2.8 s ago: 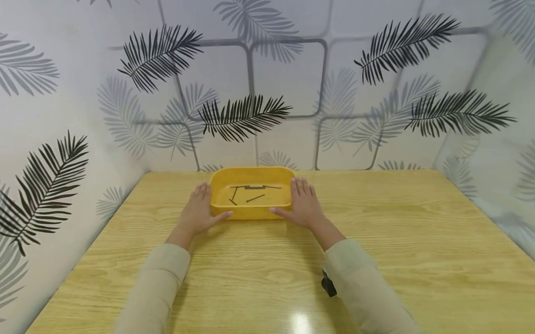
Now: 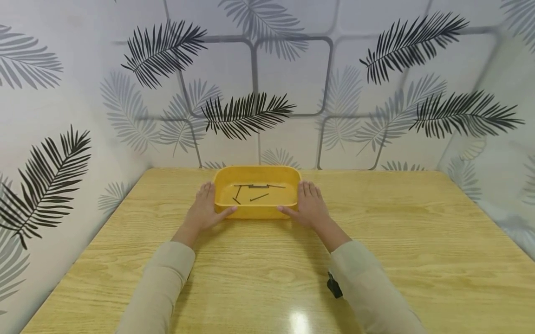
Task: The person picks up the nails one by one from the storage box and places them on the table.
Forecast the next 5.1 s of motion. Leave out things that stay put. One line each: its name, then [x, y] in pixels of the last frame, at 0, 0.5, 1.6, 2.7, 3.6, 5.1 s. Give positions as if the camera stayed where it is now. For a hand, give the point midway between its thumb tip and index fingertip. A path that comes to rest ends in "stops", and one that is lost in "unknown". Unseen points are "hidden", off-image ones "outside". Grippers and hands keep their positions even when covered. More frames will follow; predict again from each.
yellow plastic storage box: [257, 192] hidden hidden hidden [269, 194] hidden

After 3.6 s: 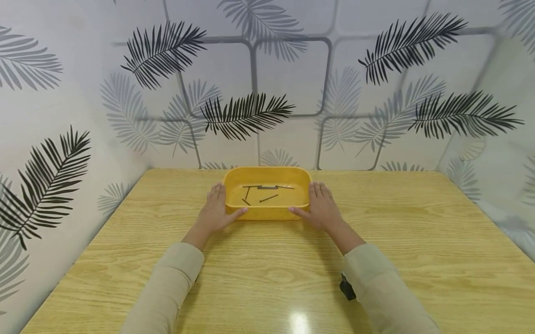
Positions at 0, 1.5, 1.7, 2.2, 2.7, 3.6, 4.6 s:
yellow plastic storage box: [268, 194] hidden [275, 194] [276, 194] [278, 194] hidden [285, 194]

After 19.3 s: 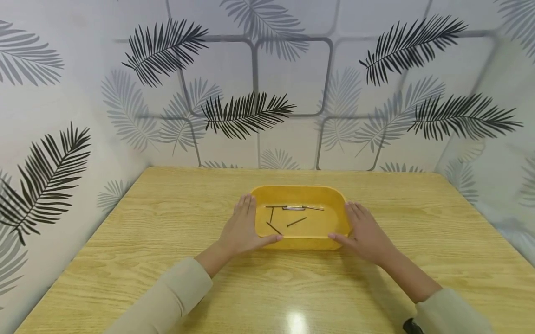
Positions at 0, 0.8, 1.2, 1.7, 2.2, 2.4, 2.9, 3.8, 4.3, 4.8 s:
dark metal nail: [297, 222] [297, 222] [297, 222] [297, 222] [297, 222] [291, 221] [289, 220] [288, 218] [288, 213] [291, 205]
right hand: [333, 215] [309, 213] [302, 216] [303, 217] [299, 217] [296, 216] [296, 215] [297, 215] [299, 218] [301, 214]

